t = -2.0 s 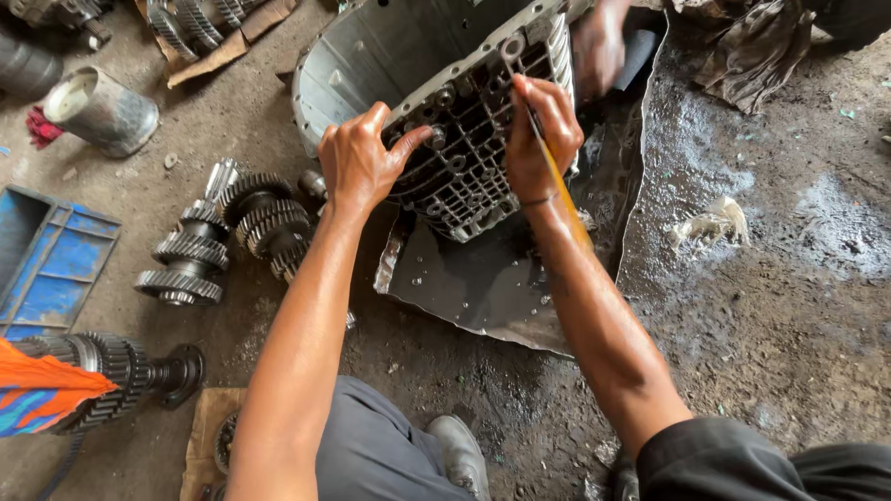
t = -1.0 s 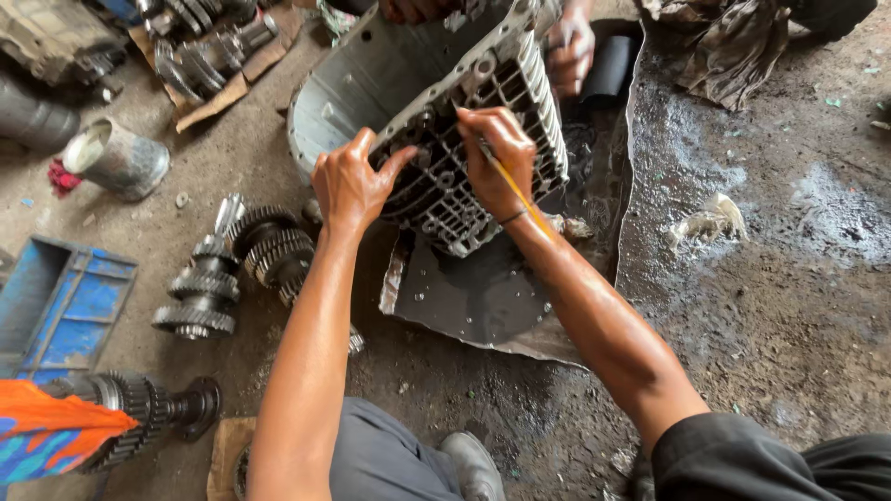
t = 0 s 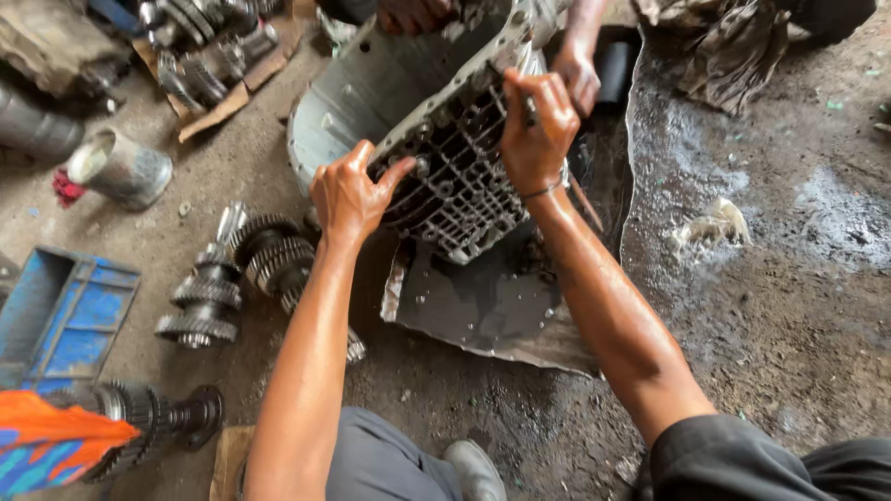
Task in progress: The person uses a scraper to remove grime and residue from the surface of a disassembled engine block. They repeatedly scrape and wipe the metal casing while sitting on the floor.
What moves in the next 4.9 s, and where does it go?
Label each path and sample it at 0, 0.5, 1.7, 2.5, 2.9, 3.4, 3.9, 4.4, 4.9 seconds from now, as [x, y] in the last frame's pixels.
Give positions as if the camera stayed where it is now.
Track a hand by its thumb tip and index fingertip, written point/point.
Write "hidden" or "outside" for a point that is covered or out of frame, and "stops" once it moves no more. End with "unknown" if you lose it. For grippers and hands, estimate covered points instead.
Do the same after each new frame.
yellow hacksaw blade scraper: [560, 164] [561, 159] [489, 198] [541, 140] [553, 74] [555, 90] [532, 108] [545, 87] [539, 130]
gray ribbed metal engine casing: [432, 120] [432, 124] [425, 123] [418, 134] stops
right hand: [511, 75]/[512, 73] [515, 73]/[518, 74] [447, 139]/[450, 143] [462, 123]/[461, 114] [445, 113]/[449, 104] [454, 111]/[454, 106] [459, 118]/[461, 114] stops

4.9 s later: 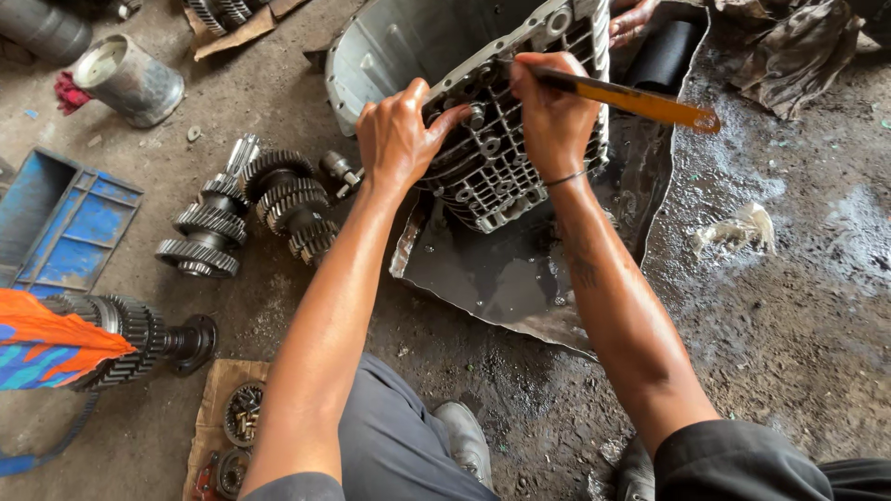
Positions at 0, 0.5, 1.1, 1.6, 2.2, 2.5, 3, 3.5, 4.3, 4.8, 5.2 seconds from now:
yellow hacksaw blade scraper: [610, 93] [630, 72] [567, 158] [589, 140] [602, 62] [580, 25] [613, 111] [595, 203] [603, 141] [591, 144] [614, 63]
gray ribbed metal engine casing: [471, 81] [471, 79] [471, 78] [467, 81] [469, 80] [477, 72] [478, 82] [481, 99] [479, 98] [487, 102] [496, 112]
left hand: [469, 115]/[423, 107] [470, 117]/[424, 105] [466, 120]/[422, 107] [463, 120]/[421, 97] [465, 119]/[421, 102] [468, 121]/[420, 111] [470, 122]/[425, 109] [467, 119]/[421, 99] [474, 124]/[431, 106] [486, 124]/[442, 108] unknown
right hand: [519, 71]/[522, 63] [517, 59]/[519, 55] [505, 94]/[509, 88] [512, 85]/[514, 78] [496, 73]/[499, 65] [488, 83]/[488, 76] [513, 87]/[513, 78] [550, 230]/[562, 232] [520, 110]/[524, 101] [510, 122]/[515, 114] [534, 98]/[545, 95]

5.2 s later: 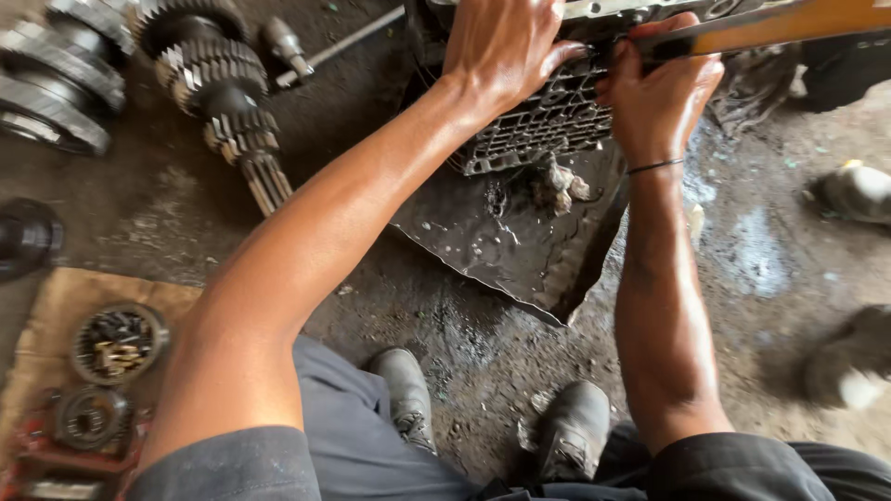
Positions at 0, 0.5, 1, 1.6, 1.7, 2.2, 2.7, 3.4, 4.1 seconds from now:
yellow hacksaw blade scraper: [745, 31] [769, 58] [747, 23] [735, 165] [723, 176] [648, 187] [548, 189] [621, 81] [620, 76]
gray ribbed metal engine casing: [563, 35] [568, 55] [552, 53] [553, 53] [553, 51] [551, 44] [559, 54] [562, 57] [553, 51]
right hand: [624, 37]/[642, 38] [626, 46]/[637, 44] [620, 35]/[643, 38] [633, 129]/[638, 130] [638, 140]/[636, 140] [599, 135]/[607, 115] [580, 189]/[583, 133] [630, 97]/[634, 74] [616, 113]/[635, 60]

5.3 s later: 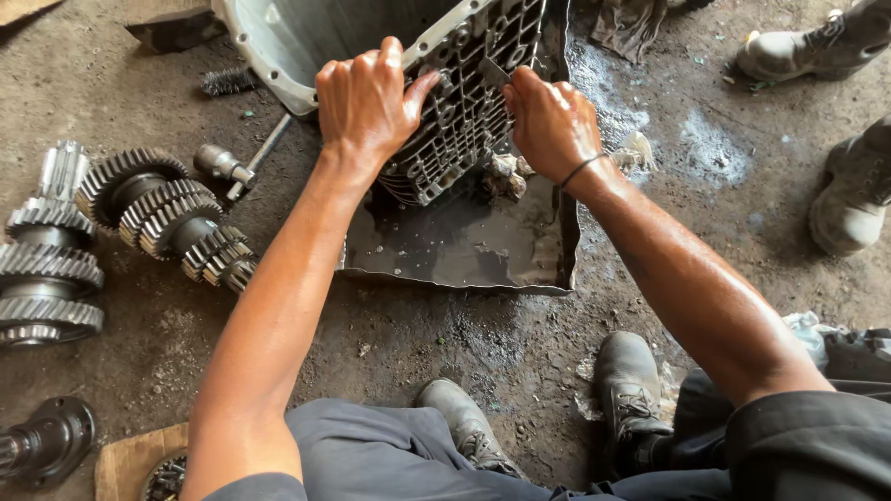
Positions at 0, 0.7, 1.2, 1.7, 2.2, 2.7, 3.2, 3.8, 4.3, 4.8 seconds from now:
yellow hacksaw blade scraper: [512, 89] [464, 73] [461, 79] [498, 165] [477, 178] [489, 171] [500, 171] [496, 191] [495, 216] [480, 206]
left hand: [437, 77]/[391, 71] [431, 78]/[387, 75] [431, 82]/[384, 77] [428, 90]/[384, 88] [427, 88]/[391, 90] [429, 87]/[395, 93] [428, 90]/[394, 95] [421, 91]/[386, 99] stops
right hand: [508, 86]/[521, 106] [462, 78]/[473, 93] [470, 88]/[480, 109] [467, 92]/[455, 119] [458, 99]/[445, 123] [453, 94]/[447, 120] [447, 96]/[447, 122] [461, 116]/[455, 145] [446, 132]/[452, 164] [444, 125]/[447, 153]

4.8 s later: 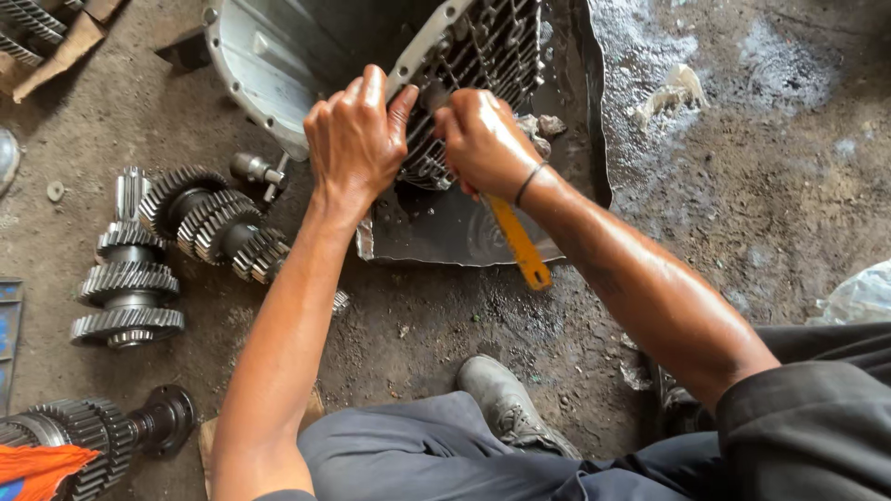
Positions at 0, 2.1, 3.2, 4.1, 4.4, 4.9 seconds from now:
yellow hacksaw blade scraper: [490, 192] [591, 114] [630, 128] [529, 129] [448, 88] [445, 97]
gray ribbed metal engine casing: [390, 53] [413, 138] hidden hidden [395, 94] [379, 75]
left hand: [413, 82]/[379, 93] [401, 155]/[377, 166] unknown
right hand: [440, 110]/[449, 139] [591, 52]/[585, 52] [585, 103]/[593, 111] [450, 93]/[453, 88] [456, 92]/[467, 96] [467, 130]/[482, 135]

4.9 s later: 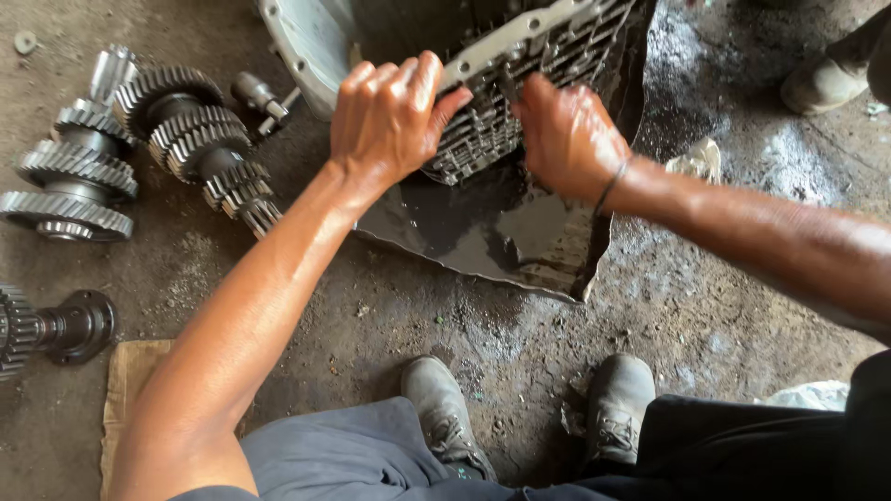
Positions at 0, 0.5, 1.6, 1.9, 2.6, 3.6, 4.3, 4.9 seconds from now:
yellow hacksaw blade scraper: [512, 95] [525, 90] [512, 92] [543, 92] [616, 92] [624, 78] [518, 129] [524, 157]
gray ribbed metal engine casing: [459, 49] [456, 67] [456, 54] [450, 54] [463, 68] [460, 60] [461, 42] [467, 44]
left hand: [471, 87]/[429, 75] [469, 90]/[428, 85] [463, 92]/[422, 88] [461, 90]/[418, 89] [460, 91]/[421, 89] [467, 91]/[426, 88] [464, 97]/[422, 92] [469, 95]/[429, 88]
right hand: [522, 136]/[533, 145] [546, 107]/[547, 110] [534, 115]/[527, 107] [544, 175]/[534, 153] [547, 85]/[532, 83] [556, 92]/[542, 86] [518, 127]/[523, 139] [507, 110]/[505, 134]

